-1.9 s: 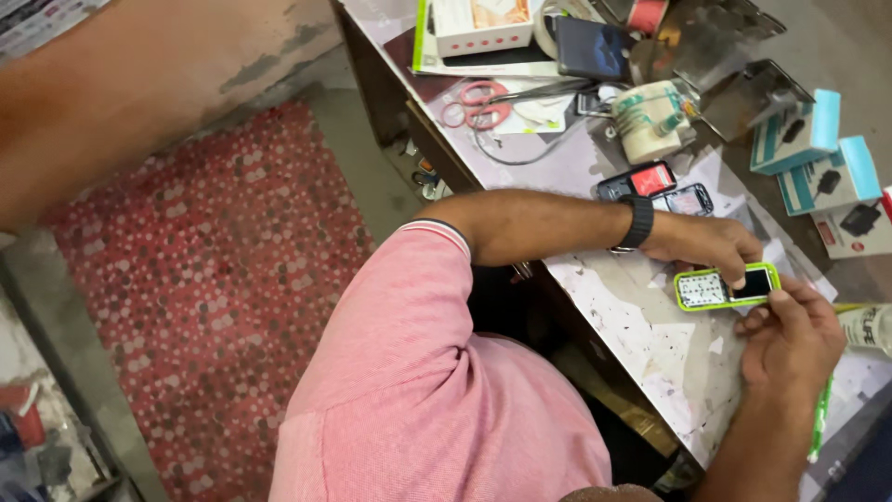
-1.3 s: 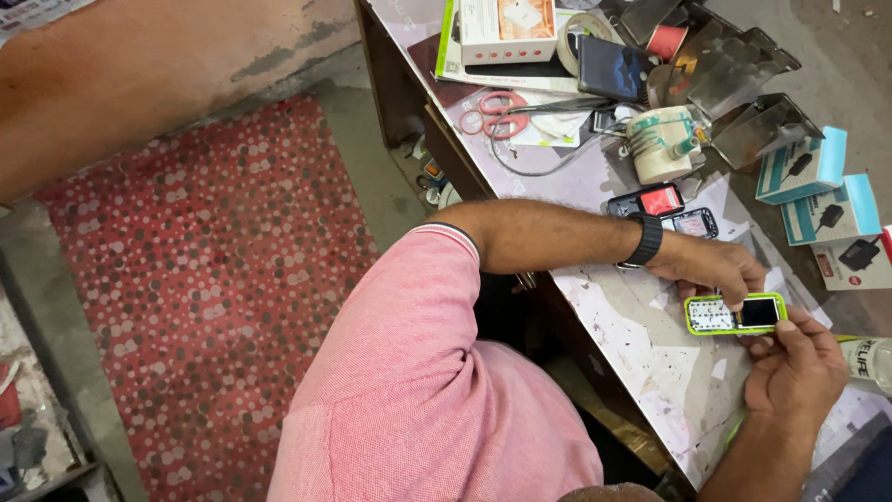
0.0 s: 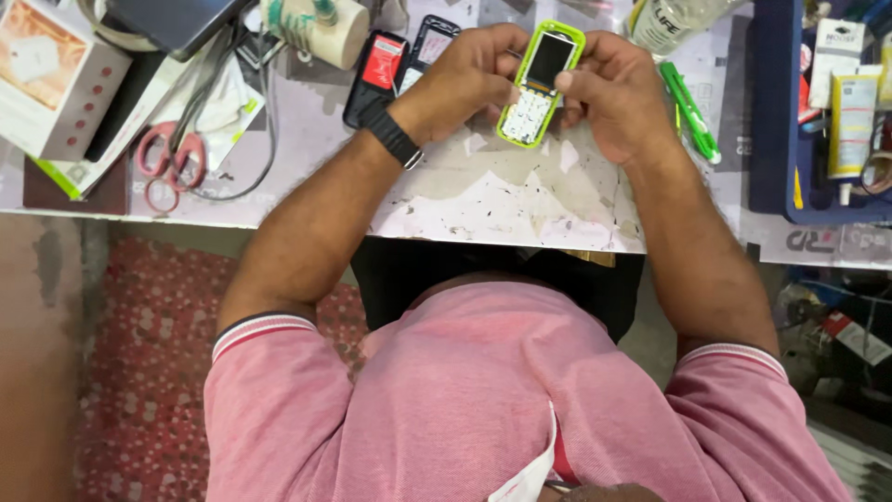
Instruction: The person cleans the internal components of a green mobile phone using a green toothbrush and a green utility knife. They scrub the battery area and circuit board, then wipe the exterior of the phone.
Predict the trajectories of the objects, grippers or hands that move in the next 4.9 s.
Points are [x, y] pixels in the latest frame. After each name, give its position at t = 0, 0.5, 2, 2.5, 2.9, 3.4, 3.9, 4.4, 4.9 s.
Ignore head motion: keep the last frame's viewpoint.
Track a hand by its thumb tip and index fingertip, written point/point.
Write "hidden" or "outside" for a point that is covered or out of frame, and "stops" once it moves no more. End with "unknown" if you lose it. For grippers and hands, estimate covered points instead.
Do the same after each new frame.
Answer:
green mobile phone: [541, 85] [531, 75] [530, 87] [520, 124] [517, 127] [522, 115] stops
right hand: [563, 75]/[562, 57] [543, 94]/[545, 64] [540, 113]/[534, 92] [545, 126]/[543, 118] [540, 128]/[539, 120] [541, 124]/[537, 113] stops

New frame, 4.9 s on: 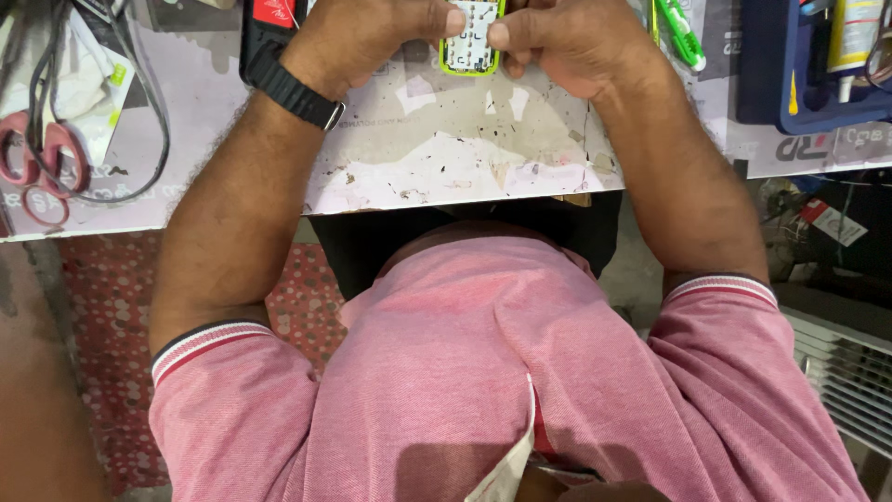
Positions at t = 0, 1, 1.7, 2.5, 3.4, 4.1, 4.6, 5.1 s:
green mobile phone: [472, 28] [479, 5] outside outside outside [485, 4] [483, 13] [479, 21]
left hand: [461, 18]/[462, 11] [468, 16]/[465, 3] [473, 24]/outside [467, 23]/outside [464, 28]/outside [464, 33]/outside [462, 35]/[481, 1] [461, 28]/[454, 6]
right hand: [501, 37]/[493, 12] [495, 27]/outside [496, 28]/outside [502, 28]/[493, 4] [502, 31]/[494, 10] [505, 34]/[491, 14] [507, 40]/[495, 16] [505, 36]/[497, 21]

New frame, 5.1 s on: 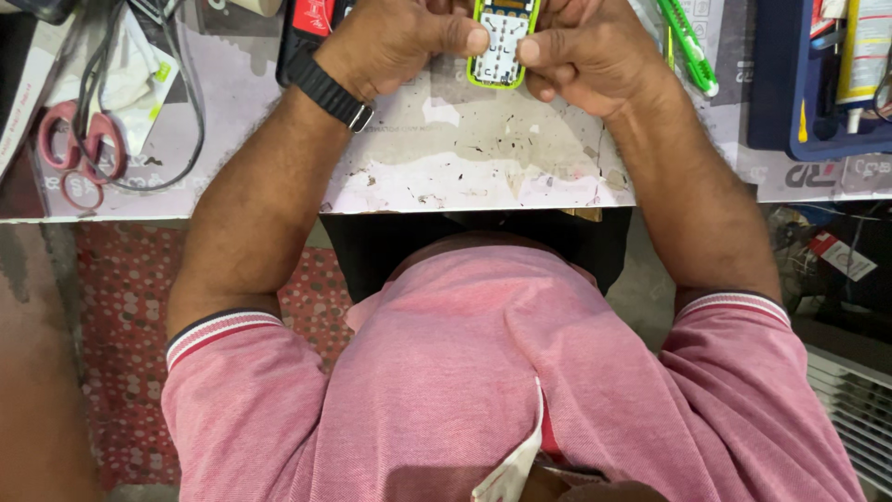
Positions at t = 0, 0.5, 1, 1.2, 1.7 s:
left hand: [486, 40]/[480, 20] [489, 43]/[471, 24] [485, 47]/[496, 21] [484, 47]/[492, 24] [492, 52]/[513, 20]

